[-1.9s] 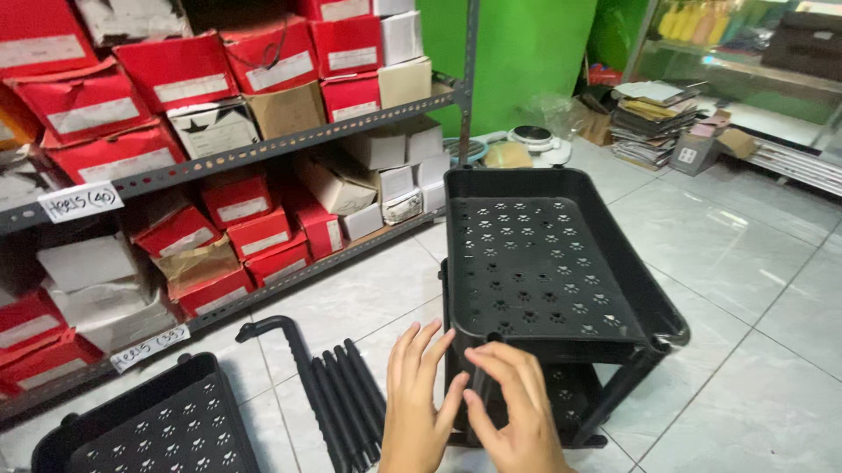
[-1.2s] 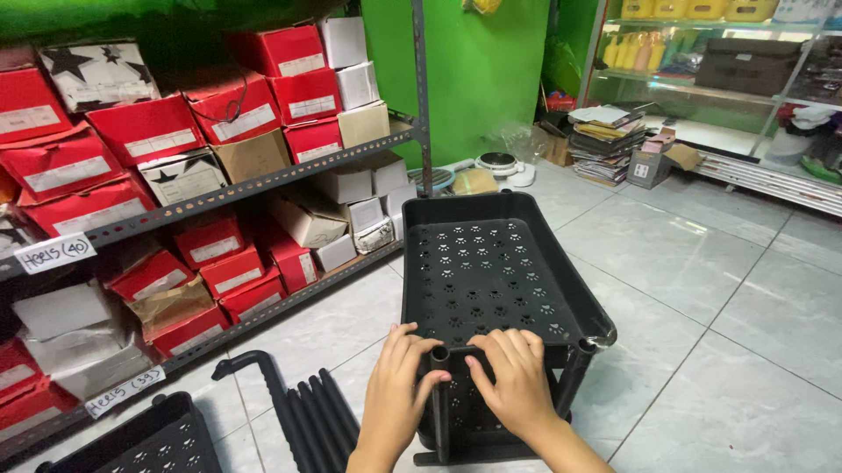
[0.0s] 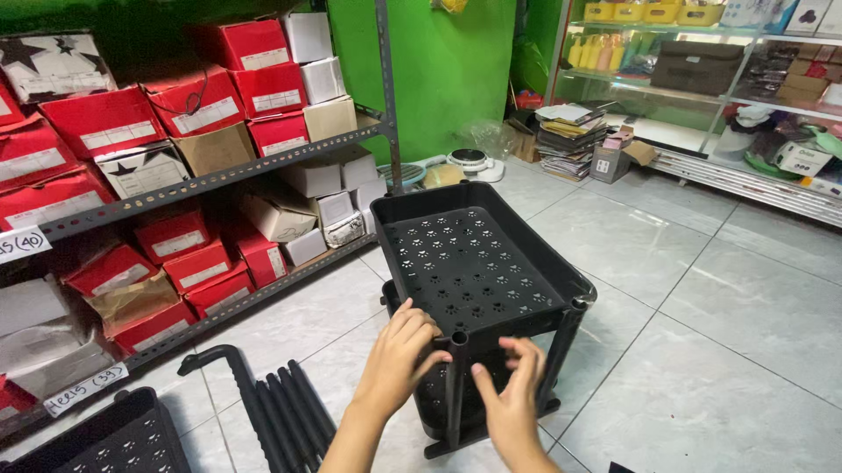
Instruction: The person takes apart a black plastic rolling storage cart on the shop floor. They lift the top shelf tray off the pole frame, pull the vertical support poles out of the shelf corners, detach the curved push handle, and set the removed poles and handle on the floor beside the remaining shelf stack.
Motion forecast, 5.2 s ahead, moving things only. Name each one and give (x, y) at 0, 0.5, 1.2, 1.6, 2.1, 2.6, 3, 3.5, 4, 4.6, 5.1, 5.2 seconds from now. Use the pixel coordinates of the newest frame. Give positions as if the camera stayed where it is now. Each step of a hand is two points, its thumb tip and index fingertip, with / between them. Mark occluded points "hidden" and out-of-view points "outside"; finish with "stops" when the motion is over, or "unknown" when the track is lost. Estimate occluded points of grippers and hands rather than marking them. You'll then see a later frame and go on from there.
left hand: (452, 358)/(437, 336) (451, 349)/(436, 331) (453, 344)/(443, 327) (466, 344)/(454, 329) (454, 353)/(440, 340) (449, 363)/(431, 346) (451, 361)/(433, 342) (453, 355)/(435, 337) (476, 373)/(451, 327) (443, 357)/(428, 333) (448, 345)/(447, 323) (473, 346)/(471, 323)
right hand: (475, 370)/(500, 343) (459, 361)/(463, 354) (483, 335)/(451, 363) (495, 335)/(463, 365) (479, 342)/(448, 349) (472, 354)/(444, 372) (480, 352)/(452, 383) (481, 344)/(452, 386) (510, 365)/(516, 355) (476, 337)/(494, 328) (486, 349)/(492, 322) (511, 351)/(517, 318)

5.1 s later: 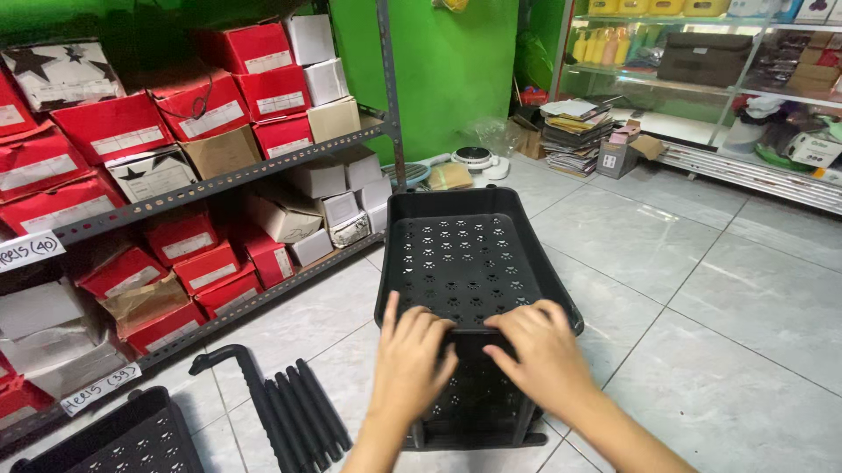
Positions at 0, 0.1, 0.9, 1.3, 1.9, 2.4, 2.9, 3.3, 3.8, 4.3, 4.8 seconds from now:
black plastic two-tier storage cart: (467, 302) (467, 303) (452, 303) stops
left hand: (448, 346)/(447, 324) (474, 347)/(471, 324) (462, 341)/(459, 333) (483, 350)/(478, 330) (486, 345)/(483, 332) (485, 342)/(483, 338) (479, 343)/(476, 340) (481, 345)/(477, 340) (482, 342)/(478, 337) (486, 350)/(484, 329) (506, 364)/(480, 343)
right hand: (487, 350)/(492, 323) (511, 351)/(518, 319) (483, 355)/(504, 346) (503, 370)/(537, 317) (514, 369)/(493, 361) (515, 364)/(484, 379) (496, 379)/(475, 378) (501, 379)/(479, 381) (504, 377)/(480, 390) (544, 344)/(566, 298) (536, 322)/(532, 305)

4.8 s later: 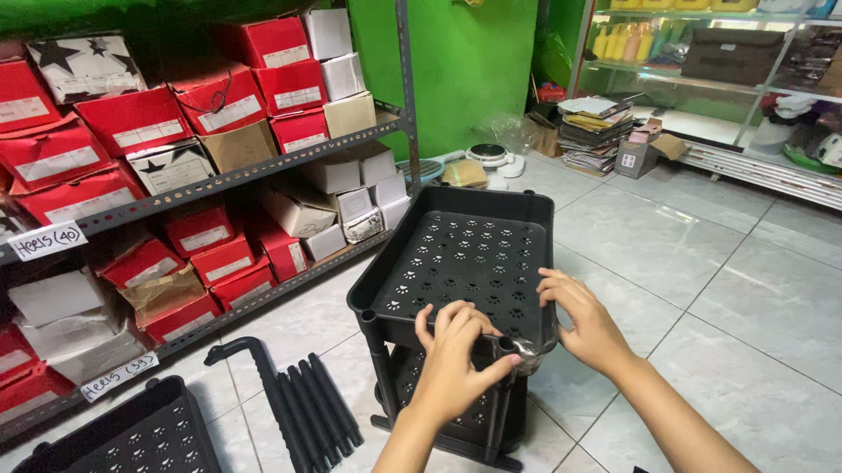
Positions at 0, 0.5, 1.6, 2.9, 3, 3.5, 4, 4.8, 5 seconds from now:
black plastic two-tier storage cart: (459, 302) (468, 301) (492, 301) (481, 298) (483, 297) (479, 301) (473, 300) stops
left hand: (518, 364)/(491, 342) (493, 359)/(480, 330) (454, 353)/(439, 339) (426, 317)/(431, 301) (441, 319)/(446, 299) (515, 324)/(525, 305) (489, 325)/(498, 309) (553, 348)/(558, 330) (534, 357)/(532, 336)
right hand: (549, 323)/(546, 305) (545, 341)/(533, 300) (485, 334)/(516, 309) (492, 318)/(498, 308) (496, 319)/(502, 307) (540, 327)/(547, 310) (516, 332)/(522, 318) (555, 347)/(573, 334) (532, 351)/(554, 343)

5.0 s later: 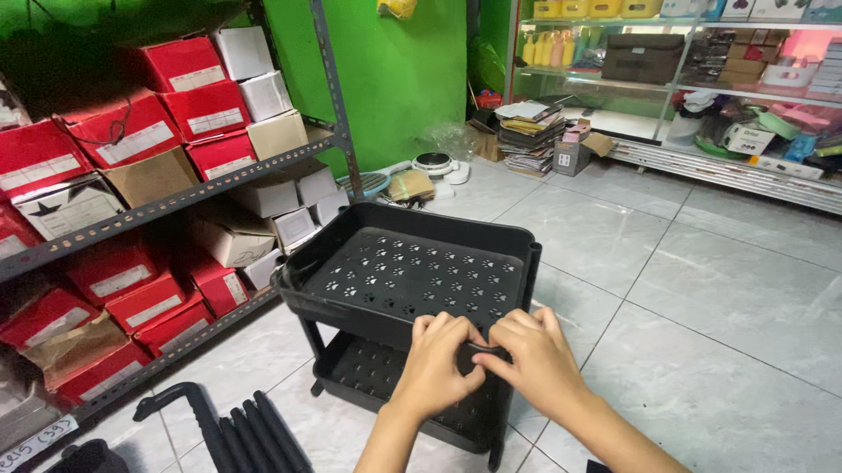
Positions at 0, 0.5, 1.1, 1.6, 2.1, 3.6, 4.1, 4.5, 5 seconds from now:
black plastic two-tier storage cart: (410, 313) (409, 310) (416, 310) (427, 306) (424, 307) (425, 310) (420, 311) (420, 313) (431, 314)
left hand: (479, 367)/(476, 347) (434, 380)/(422, 349) (471, 376)/(464, 344) (448, 376)/(445, 347) (447, 373)/(423, 365) (438, 373)/(417, 362) (466, 369)/(452, 332) (451, 364)/(447, 338) (399, 362)/(398, 341)
right hand: (477, 362)/(497, 350) (428, 365)/(444, 358) (483, 380)/(480, 332) (460, 380)/(461, 325) (446, 380)/(440, 367) (469, 368)/(442, 392) (482, 341)/(496, 298) (476, 343)/(489, 317) (432, 354)/(454, 334)

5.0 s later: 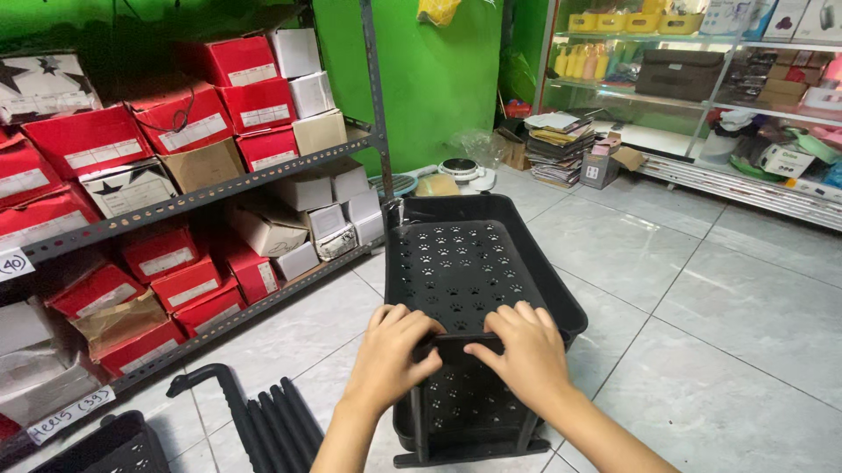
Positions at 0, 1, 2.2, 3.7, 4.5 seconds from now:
black plastic two-tier storage cart: (471, 310) (462, 307) (446, 305) (445, 303) (453, 311)
left hand: (436, 356)/(436, 335) (482, 352)/(481, 336) (479, 346)/(482, 340) (493, 351)/(489, 320) (471, 378)/(458, 336)
right hand: (467, 351)/(490, 333) (502, 354)/(520, 339) (508, 369)/(485, 367) (533, 339)/(550, 294) (491, 375)/(510, 321)

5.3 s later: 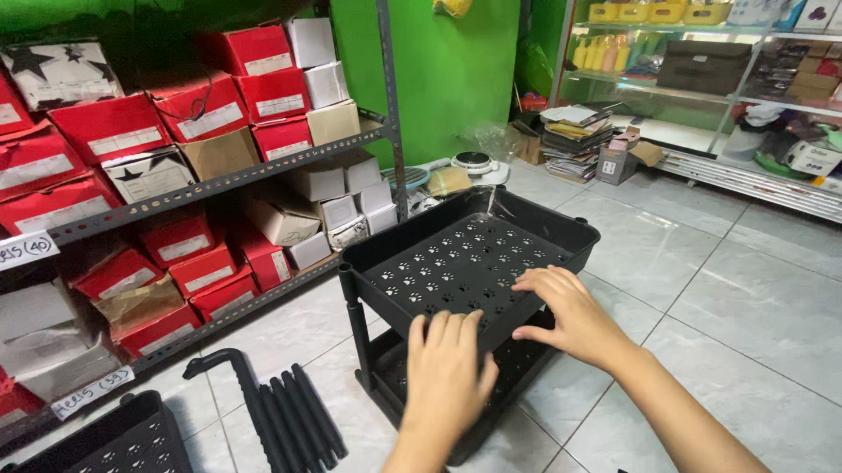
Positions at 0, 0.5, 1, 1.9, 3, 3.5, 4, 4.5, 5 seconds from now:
black plastic two-tier storage cart: (466, 302) (466, 304) (479, 312) (474, 310) (447, 305) (445, 310) (452, 308) stops
left hand: (489, 354)/(479, 327) (455, 347)/(440, 338) (413, 339)/(398, 326) (495, 334)/(493, 308) (494, 339)/(486, 322) (470, 344)/(456, 328) (498, 357)/(492, 334) (508, 369)/(495, 354) (473, 369)/(451, 347)
right hand: (512, 336)/(518, 289) (491, 329)/(510, 304) (456, 338)/(481, 315) (508, 329)/(534, 311) (507, 335)/(527, 332) (482, 343)/(500, 337) (530, 356)/(532, 317) (521, 376)/(537, 339) (487, 378)/(500, 345)

